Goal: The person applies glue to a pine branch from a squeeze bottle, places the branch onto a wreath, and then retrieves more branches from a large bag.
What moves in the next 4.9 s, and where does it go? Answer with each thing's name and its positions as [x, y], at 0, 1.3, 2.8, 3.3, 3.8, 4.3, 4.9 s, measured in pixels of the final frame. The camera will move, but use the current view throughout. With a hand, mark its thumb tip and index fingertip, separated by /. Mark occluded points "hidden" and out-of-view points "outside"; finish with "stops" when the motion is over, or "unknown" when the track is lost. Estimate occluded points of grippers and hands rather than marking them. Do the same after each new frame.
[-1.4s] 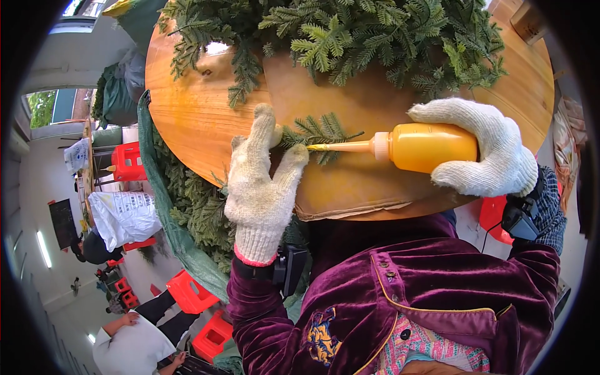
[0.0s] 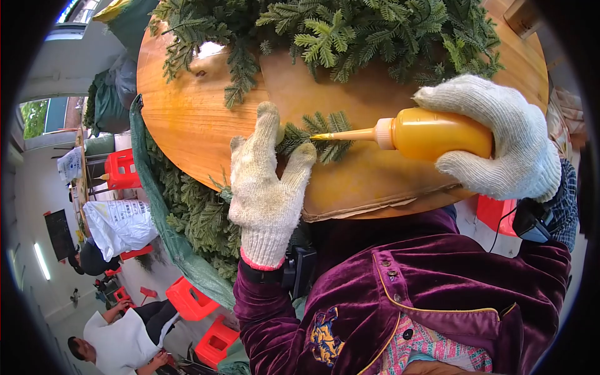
yellow glue squeeze bottle: [433, 134] [430, 124] [466, 142] [471, 144] [493, 137] [474, 135] [475, 135]
small green pine sprig: [317, 136] [320, 137] [317, 135] [319, 133] [303, 143] hidden hidden
small green pine sprig: [241, 75] [241, 75] [241, 75] [241, 75] [241, 75] [241, 75] [225, 114]
left hand: [308, 151]/[265, 111] [309, 152]/[268, 110] [301, 148]/[271, 114] [298, 147]/[270, 113] [268, 151]/[255, 121] [169, 212]/[149, 202] [220, 145]/[204, 117]
right hand: [455, 159]/[434, 98] [453, 148]/[425, 85] [481, 164]/[468, 106] [486, 166]/[474, 111] [511, 169]/[487, 107] [505, 150]/[461, 98] [504, 169]/[457, 94]

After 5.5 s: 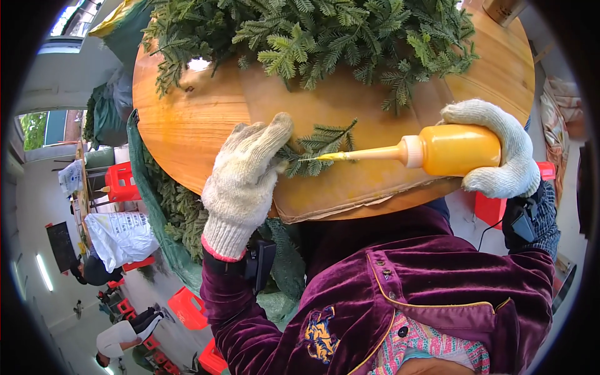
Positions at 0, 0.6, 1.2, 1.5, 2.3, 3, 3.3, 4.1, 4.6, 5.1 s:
yellow glue squeeze bottle: [453, 150] [430, 129] [425, 126] [422, 125] [421, 125] [419, 126] [425, 129] [418, 141] [427, 132] [439, 127]
small green pine sprig: [317, 148] [314, 148] [324, 139] [326, 136] [321, 135] [321, 136] [321, 137] [317, 139] [318, 140] [320, 143]
left hand: [273, 166]/[286, 126] [269, 159]/[282, 120] [308, 161]/[289, 126] [317, 161]/[298, 123] [306, 164]/[295, 157] [310, 155]/[295, 128] [309, 156]/[288, 123] [312, 158]/[280, 122] [314, 160]/[281, 126] [304, 164]/[283, 122]
right hand: [466, 185]/[449, 109] [448, 165]/[426, 94] unknown

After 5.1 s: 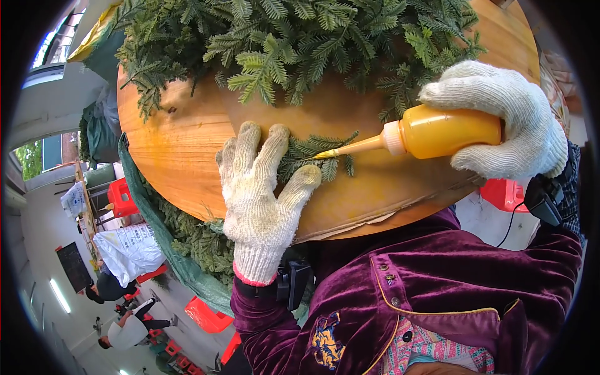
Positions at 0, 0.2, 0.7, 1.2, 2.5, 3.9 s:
yellow glue squeeze bottle: [443, 131] [450, 130] [460, 119] [468, 112] [474, 109] [462, 87]
left hand: [300, 173]/[273, 133] [310, 174]/[283, 136] [303, 171]/[285, 121] [302, 165]/[295, 115] [298, 164]/[290, 117] [191, 230]/[173, 226]
right hand: [465, 167]/[432, 95] [470, 163]/[441, 92] [481, 155]/[448, 83] [488, 153]/[455, 78] [496, 144]/[469, 70] [503, 108]/[434, 57]

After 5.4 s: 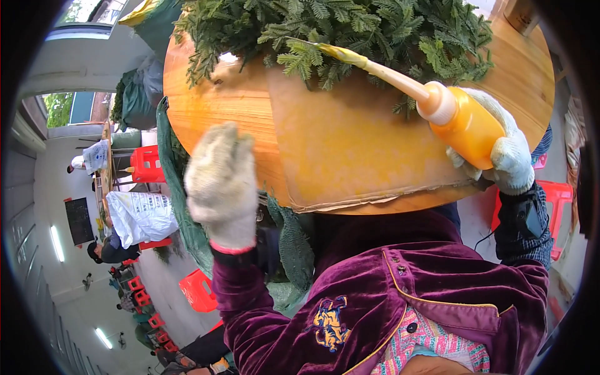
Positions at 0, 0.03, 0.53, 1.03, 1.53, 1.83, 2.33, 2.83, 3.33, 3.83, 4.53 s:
yellow glue squeeze bottle: [468, 127] [470, 127] [465, 128] [436, 149] [426, 144] [327, 273] [427, 154] [413, 164] [399, 151] [394, 154] [383, 158]
left hand: [238, 139]/[227, 127] [253, 141]/[242, 130] [331, 161]/[324, 140] [342, 175]/[331, 139] [330, 163]/[317, 137] [342, 170]/[327, 146] [346, 189]/[322, 150] [349, 205]/[327, 161] [358, 199]/[335, 152] [302, 151]/[262, 127] [306, 150]/[268, 127]
right hand: [503, 147]/[446, 91] [504, 150]/[445, 93] [494, 152]/[448, 91] [446, 185]/[438, 107] [439, 181]/[410, 113] [371, 336]/[307, 207] [435, 188]/[435, 115] [421, 194]/[424, 124] [404, 180]/[405, 116] [401, 180]/[400, 121] [392, 184]/[387, 125]

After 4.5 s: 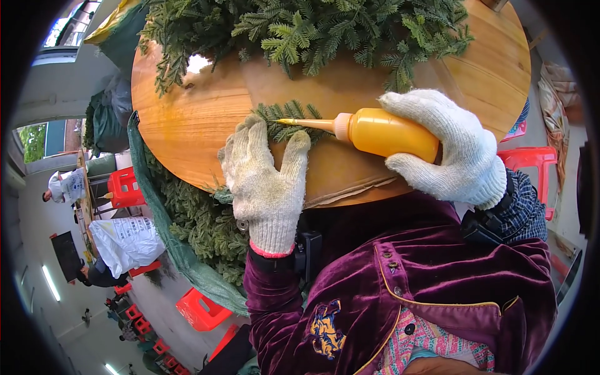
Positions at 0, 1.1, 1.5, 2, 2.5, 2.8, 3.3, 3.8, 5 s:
yellow glue squeeze bottle: [387, 134] [404, 134] [415, 138] [430, 148] [436, 156] [440, 159] [446, 163] [467, 136] [470, 97]
small green pine sprig: [292, 122] [297, 122] [296, 124] [294, 127] [291, 126] [293, 122] [292, 122] [279, 118] hidden
left hand: [298, 141]/[255, 122] [306, 141]/[259, 121] [307, 143]/[264, 124] [304, 149]/[261, 128] [298, 144]/[263, 123] [299, 150]/[290, 127] [302, 147]/[298, 141] [307, 141]/[300, 136] [167, 154]/[149, 145]
right hand: [399, 160]/[388, 100] [424, 155]/[403, 95] [435, 162]/[417, 99] [444, 178]/[435, 113] [446, 186]/[443, 124] unknown

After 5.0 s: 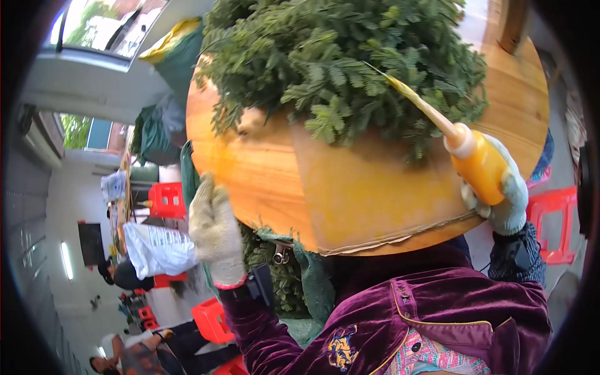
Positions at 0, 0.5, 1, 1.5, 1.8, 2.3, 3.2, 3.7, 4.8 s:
yellow glue squeeze bottle: [480, 166] [477, 166] [460, 180] [464, 190] [459, 200] [447, 214] hidden hidden [419, 217]
small green pine sprig: hidden [296, 130] [331, 197] [336, 196] [335, 195] [336, 197] [338, 194] [342, 196] [337, 190]
left hand: [222, 191]/[206, 180] [273, 165]/[254, 143] [296, 203]/[298, 192] [292, 184]/[300, 178] [291, 180]/[295, 175] [319, 210]/[300, 182] [336, 206]/[302, 180] [352, 225]/[325, 189] [360, 239]/[345, 203]
right hand: [512, 171]/[467, 136] [510, 167]/[464, 137] [485, 194]/[461, 136] [472, 216]/[466, 155] [465, 235]/[465, 164] [452, 259]/[458, 182] unknown

